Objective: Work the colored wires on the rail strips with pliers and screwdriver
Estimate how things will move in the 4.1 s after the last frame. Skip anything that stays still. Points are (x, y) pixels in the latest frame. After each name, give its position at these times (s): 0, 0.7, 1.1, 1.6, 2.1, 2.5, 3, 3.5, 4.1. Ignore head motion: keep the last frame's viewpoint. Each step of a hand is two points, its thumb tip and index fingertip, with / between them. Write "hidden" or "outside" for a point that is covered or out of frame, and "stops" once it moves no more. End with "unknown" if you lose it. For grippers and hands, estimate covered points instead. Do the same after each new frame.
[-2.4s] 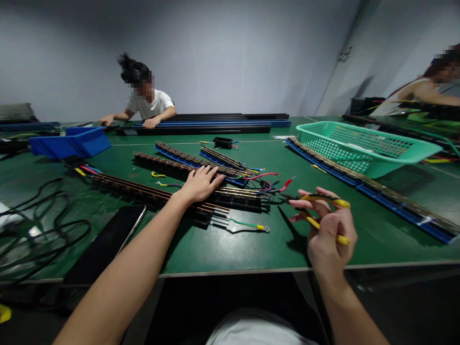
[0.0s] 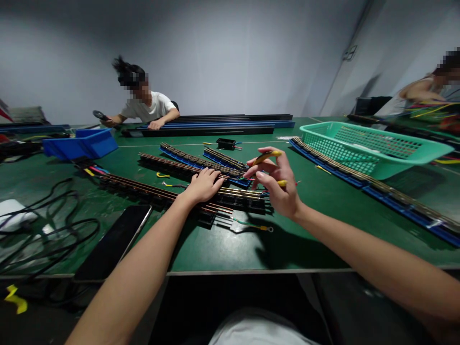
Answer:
yellow-handled needle-nose pliers: (263, 167) (240, 203) (244, 198) (277, 168) (282, 166) (277, 169) (259, 187) (288, 165) (275, 166)
right hand: (258, 175)/(261, 154) (249, 213)/(225, 205) (251, 208)/(230, 195) (270, 174)/(275, 156) (279, 167)/(281, 153) (271, 175)/(268, 161) (262, 195)/(246, 182) (282, 166)/(285, 149) (268, 172)/(266, 157)

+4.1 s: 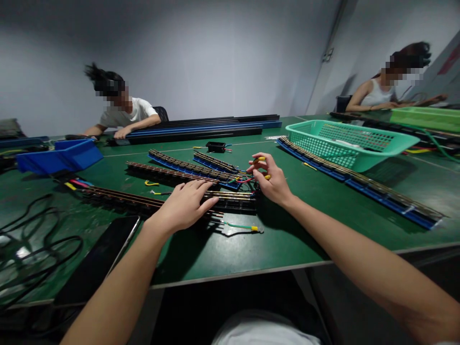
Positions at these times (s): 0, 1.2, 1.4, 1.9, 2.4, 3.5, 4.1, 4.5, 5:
yellow-handled needle-nose pliers: (260, 168) (269, 243) (273, 240) (281, 238) (273, 238) (238, 260) (306, 201) (285, 202) (262, 220)
green wire with yellow ring terminal: (245, 227) (242, 228) (244, 218) (239, 227) (239, 226) (244, 217) (244, 226) stops
left hand: (216, 198)/(214, 184) (218, 226)/(219, 208) (219, 227)/(222, 208) (220, 228)/(222, 208) (220, 227)/(222, 206) (219, 231)/(223, 211) (222, 231)/(223, 209) (223, 232)/(223, 209) (231, 233)/(226, 206)
right hand: (254, 174)/(251, 159) (273, 246)/(272, 216) (278, 246)/(277, 218) (292, 246)/(291, 220) (288, 243)/(285, 217) (243, 286)/(213, 268) (304, 198)/(312, 181) (282, 207)/(285, 186) (264, 226)/(246, 211)

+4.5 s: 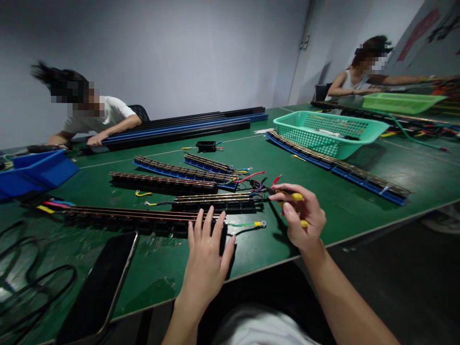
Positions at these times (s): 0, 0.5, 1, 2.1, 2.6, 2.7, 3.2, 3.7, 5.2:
yellow-handled needle-nose pliers: (287, 202) (268, 222) (283, 208) (224, 208) (233, 199) (238, 190) (259, 164) (237, 196) (243, 180)
left hand: (229, 236)/(226, 213) (237, 236)/(228, 210) (215, 236)/(214, 204) (209, 205)/(205, 187) (209, 206)/(206, 188) (209, 205)/(206, 188) (211, 196)/(207, 189) (206, 190)/(205, 188) (206, 190)/(205, 187)
right hand: (284, 206)/(286, 187) (269, 227)/(252, 216) (277, 214)/(282, 194) (225, 214)/(209, 206) (228, 203)/(220, 192) (235, 192)/(232, 180) (257, 163)/(255, 152) (238, 199)/(225, 192) (243, 186)/(233, 174)

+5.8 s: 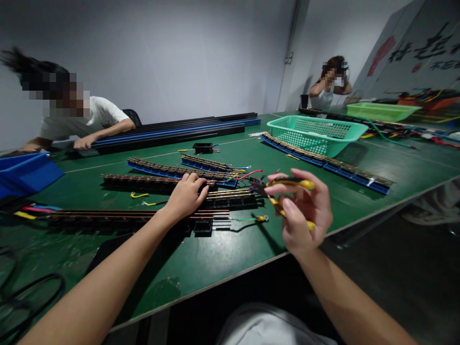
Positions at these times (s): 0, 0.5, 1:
yellow-handled needle-nose pliers: (286, 196) (285, 233) (237, 247)
green wire with yellow ring terminal: (250, 219) (246, 220) (243, 204)
right hand: (285, 196)/(293, 170) (289, 235)/(288, 207) (240, 271)/(213, 263)

